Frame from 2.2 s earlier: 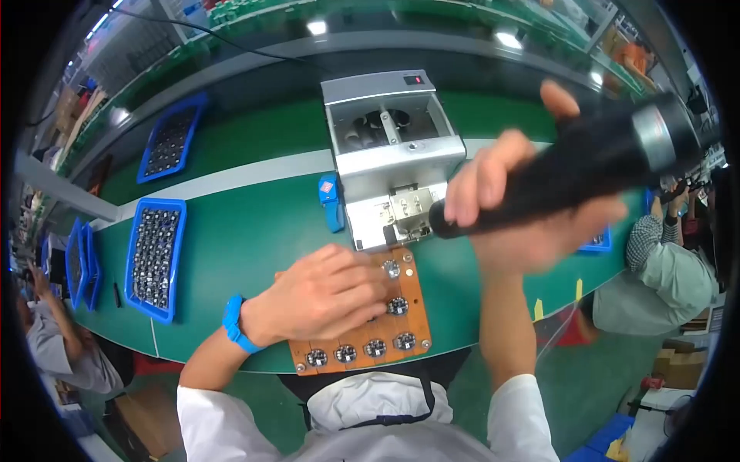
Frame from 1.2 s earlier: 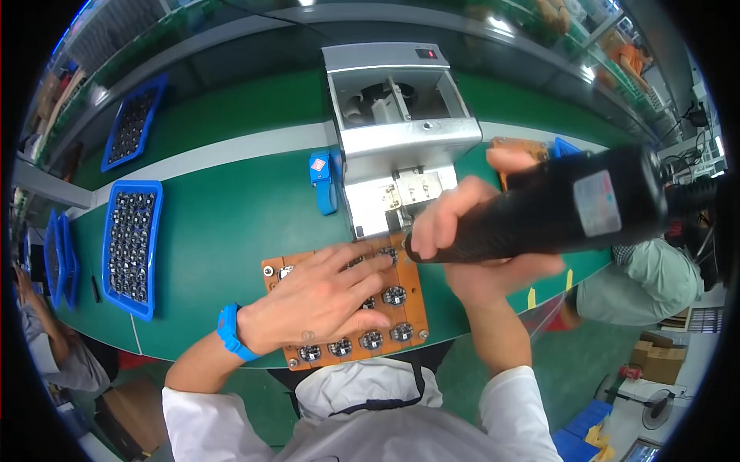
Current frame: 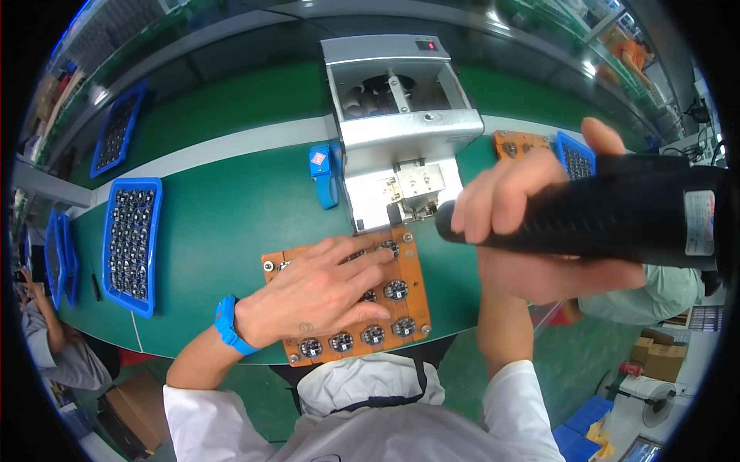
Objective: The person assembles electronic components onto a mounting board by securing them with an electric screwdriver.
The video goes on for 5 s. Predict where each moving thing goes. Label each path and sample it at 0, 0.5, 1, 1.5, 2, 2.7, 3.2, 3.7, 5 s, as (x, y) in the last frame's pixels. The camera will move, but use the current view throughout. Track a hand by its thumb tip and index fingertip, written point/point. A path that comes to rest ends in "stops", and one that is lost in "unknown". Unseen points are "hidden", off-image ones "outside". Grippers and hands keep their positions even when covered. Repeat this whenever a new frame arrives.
black electric screwdriver: (595, 216) (580, 180) (518, 200) (502, 265) (592, 252) (607, 221) (539, 269) (536, 261) (543, 281)
left hand: (388, 318)/(374, 277) (383, 316)/(373, 273) (370, 288)/(377, 249) (357, 309)/(364, 267) (359, 311)/(364, 271) (363, 325)/(360, 315) (366, 343)/(359, 327) (363, 340)/(357, 327) (364, 316)/(362, 310)
right hand: (642, 295)/(595, 100) (589, 256)/(506, 87) (534, 258)/(436, 146) (470, 356)/(403, 208) (639, 326)/(574, 102) (587, 366)/(476, 78) (537, 340)/(410, 208) (553, 323)/(430, 204) (603, 306)/(569, 199)

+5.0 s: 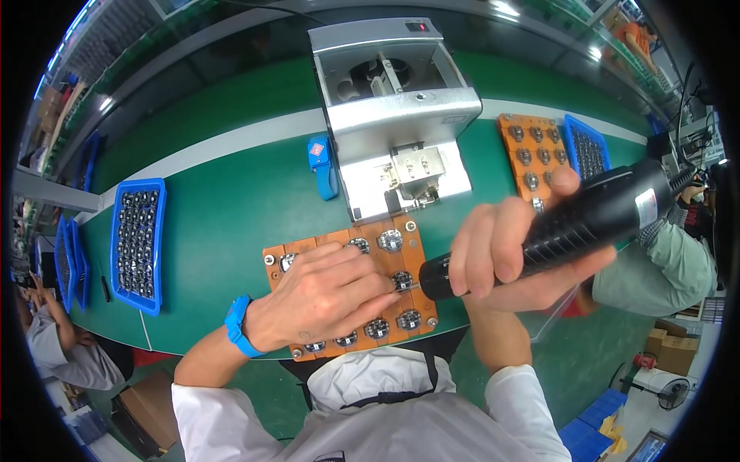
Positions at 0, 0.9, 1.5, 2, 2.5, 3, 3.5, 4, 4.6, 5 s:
black electric screwdriver: (555, 233) (550, 225) (532, 240) (600, 166) (591, 142) (544, 255) (532, 300) (578, 249) (585, 232) (586, 276)
left hand: (385, 297)/(383, 290) (391, 320)/(381, 305) (382, 314)/(381, 304) (375, 309)/(385, 298) (379, 309)/(384, 294) (381, 298)/(384, 277) stops
right hand: (614, 254)/(567, 153) (565, 280)/(454, 182) (535, 298)/(422, 190) (644, 271)/(524, 40) (625, 237)/(459, 58) (569, 310)/(445, 191) (442, 305)/(433, 274) (635, 297)/(550, 129) (624, 304)/(610, 129) (643, 315)/(610, 183)

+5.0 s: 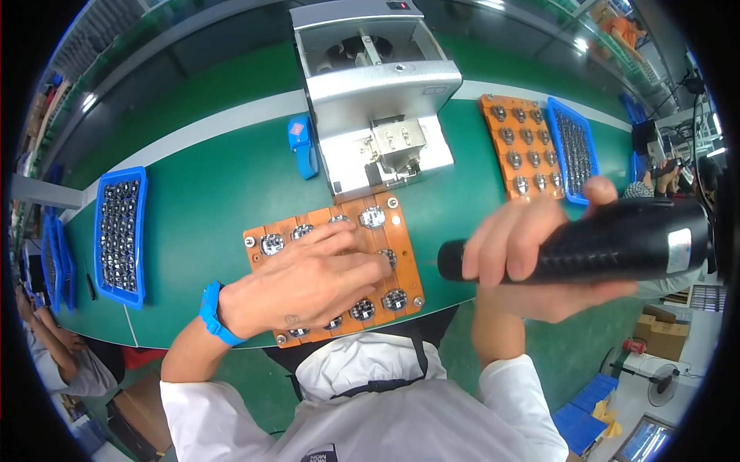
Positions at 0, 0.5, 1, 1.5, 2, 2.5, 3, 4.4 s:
black electric screwdriver: (578, 246) (560, 255) (563, 275) (548, 271) (539, 272) (534, 314) (580, 153) (540, 311)
left hand: (364, 293)/(378, 271) (372, 298)/(391, 275) (367, 299)/(387, 276) (372, 339)/(369, 305) (373, 340)/(372, 308) (376, 339)/(383, 303) (378, 343)/(385, 305) (381, 330)/(389, 298)
right hand: (639, 286)/(597, 151) (612, 278)/(568, 165) (619, 308)/(565, 214) (586, 313)/(505, 217) (583, 311)/(497, 219) (436, 309)/(462, 294) (669, 208)/(608, 29) (469, 358)/(503, 259)

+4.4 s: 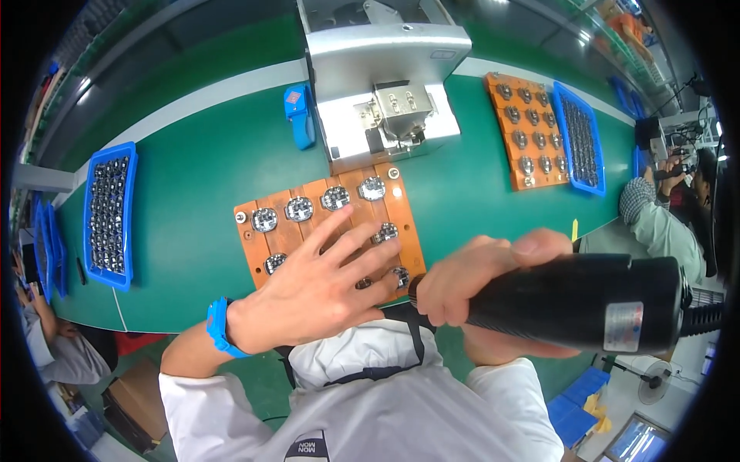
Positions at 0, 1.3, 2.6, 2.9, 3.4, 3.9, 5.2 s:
black electric screwdriver: (555, 300) (532, 344) (603, 138) (609, 150) (541, 85) (481, 109) (604, 113)
left hand: (375, 315)/(385, 282) (374, 317)/(386, 285) (330, 254)/(326, 215) (330, 255)/(326, 216) (337, 257)/(334, 212) (337, 257)/(337, 209) (342, 259)/(338, 207)
right hand: (474, 350)/(519, 241) (508, 327)/(472, 309) (652, 235)/(568, 19) (658, 239)/outside (610, 163)/(430, 21) (510, 189)/(339, 81) (659, 210)/(565, 3)

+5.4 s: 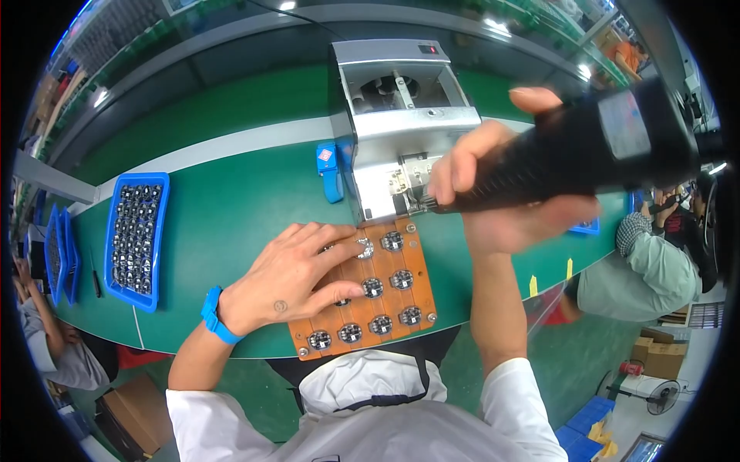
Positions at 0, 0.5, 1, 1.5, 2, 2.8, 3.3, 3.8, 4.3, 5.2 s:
black electric screwdriver: (567, 156) (479, 182) (455, 185) (510, 171) (578, 177) (499, 197) (490, 217) (576, 182) (571, 155) (488, 238)
left hand: (359, 296)/(354, 251) (359, 294)/(357, 252) (358, 293)/(355, 258) (358, 294)/(355, 256) (360, 297)/(355, 264) (364, 321)/(366, 292) (369, 321)/(364, 294) (367, 320)/(372, 293) unknown
right hand: (605, 215)/(499, 71) (504, 236)/(372, 144) (479, 222)/(367, 163) (550, 206)/(409, 103) (621, 247)/(547, 84) (528, 232)/(384, 176) (494, 261)/(379, 203) (639, 237)/(541, 74) (600, 222)/(488, 79) (505, 294)/(395, 231)

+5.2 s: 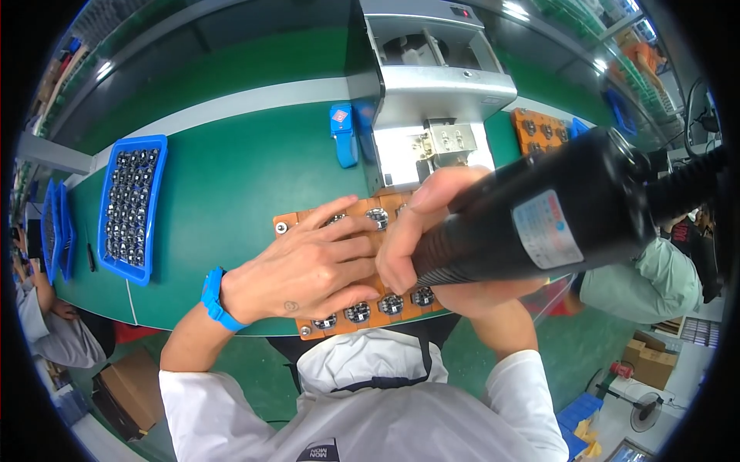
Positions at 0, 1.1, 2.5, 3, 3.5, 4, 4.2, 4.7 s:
black electric screwdriver: (532, 217) (558, 189) (522, 328) (568, 391) outside outside (366, 425) (607, 126)
orange mounting board with round components: (363, 266) (363, 266) (363, 266) (363, 266) (363, 266) (378, 261) (383, 260) (387, 262)
left hand: (375, 297)/(375, 273) (371, 290)/(368, 264) (353, 277)/(367, 261) (393, 38)/(376, 31) (296, 312)/(235, 246) (351, 321)/(285, 275) (361, 318)/(295, 277) (365, 331)/(292, 261)
right hand: (549, 283)/(421, 201) (614, 222)/(516, 104) outside/(635, 316) outside/(626, 358) outside outside outside (658, 162)/(550, 79)

